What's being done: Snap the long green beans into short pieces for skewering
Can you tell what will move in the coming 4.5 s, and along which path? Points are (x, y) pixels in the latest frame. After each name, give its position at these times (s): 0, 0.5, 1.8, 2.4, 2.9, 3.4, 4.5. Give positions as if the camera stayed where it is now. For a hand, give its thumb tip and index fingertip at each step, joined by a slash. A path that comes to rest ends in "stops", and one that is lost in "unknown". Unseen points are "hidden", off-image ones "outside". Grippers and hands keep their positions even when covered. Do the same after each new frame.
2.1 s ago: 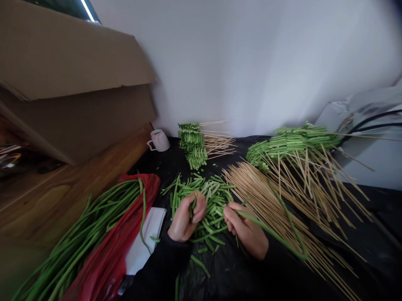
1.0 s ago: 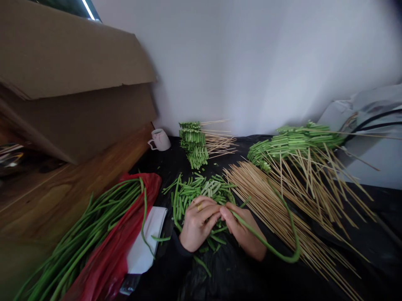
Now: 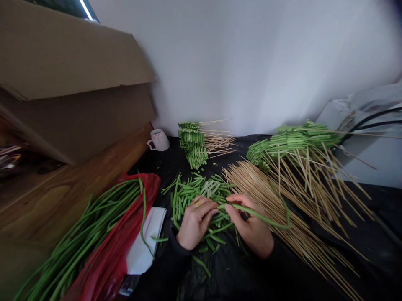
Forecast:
long green bean: (273, 223) (273, 204) (268, 204) (258, 196) (268, 223) (279, 231) (255, 193)
left hand: (218, 210)/(221, 208) (214, 212)/(216, 213) (223, 224)/(221, 224) (226, 225)/(221, 223) (211, 206)/(210, 206) (199, 193)/(199, 197) (225, 228)/(220, 226)
right hand: (228, 206)/(227, 205) (226, 204)/(229, 211) (223, 212)/(226, 213) (228, 206)/(231, 209) (217, 219)/(220, 226) (222, 214)/(224, 218) (223, 211)/(226, 213)

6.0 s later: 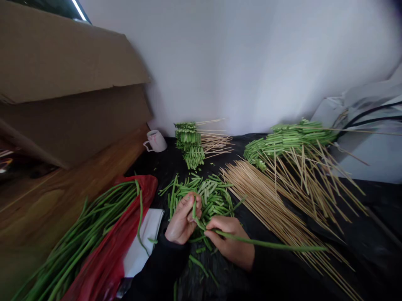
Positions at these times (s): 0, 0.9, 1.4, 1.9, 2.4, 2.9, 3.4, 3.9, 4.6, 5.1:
long green bean: (267, 244) (240, 198) (269, 243) (269, 219) (261, 211) (263, 222) (254, 252) (258, 246) (252, 220) (240, 198)
left hand: (195, 195)/(197, 201) (219, 227)/(212, 226) (200, 202)/(197, 206) (185, 190)/(185, 197) (220, 221)/(214, 223) (206, 202)/(205, 205) (207, 200)/(206, 203) (206, 205)/(212, 208) (189, 191)/(194, 198) (218, 226)/(218, 232)
right hand: (208, 230)/(209, 237) (222, 207)/(223, 206) (212, 222)/(215, 225) (216, 214)/(218, 216) (216, 213)/(219, 214) (218, 211)/(222, 215) (213, 217)/(215, 223) (215, 217)/(217, 221) (219, 210)/(221, 214) (218, 211)/(220, 211)

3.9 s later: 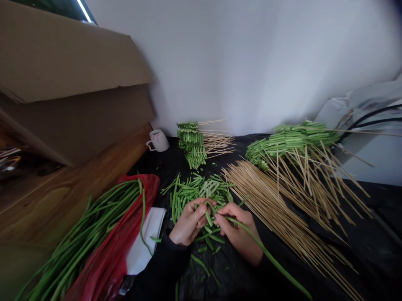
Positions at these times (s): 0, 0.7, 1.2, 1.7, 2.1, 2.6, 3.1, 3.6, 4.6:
long green bean: (261, 246) (254, 220) (243, 198) (239, 199) (230, 221) (245, 212) (230, 204) (220, 220) (219, 207)
left hand: (208, 205)/(214, 208) (192, 190)/(196, 198) (221, 225)/(220, 231) (222, 225)/(222, 236) (201, 196)/(204, 208) (182, 188)/(185, 195) (220, 227)/(217, 229) (196, 198)/(195, 203) (213, 214)/(209, 216)
right hand: (217, 217)/(219, 221) (222, 209)/(223, 213) (220, 210)/(223, 211) (222, 207)/(225, 209) (215, 217)/(217, 219) (220, 211)/(224, 216) (227, 201)/(228, 205) (213, 221)/(214, 224) (227, 202)/(225, 204)

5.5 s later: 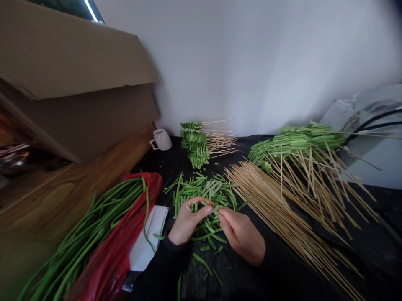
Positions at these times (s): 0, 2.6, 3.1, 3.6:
right hand: (222, 217)/(218, 223) outside unknown

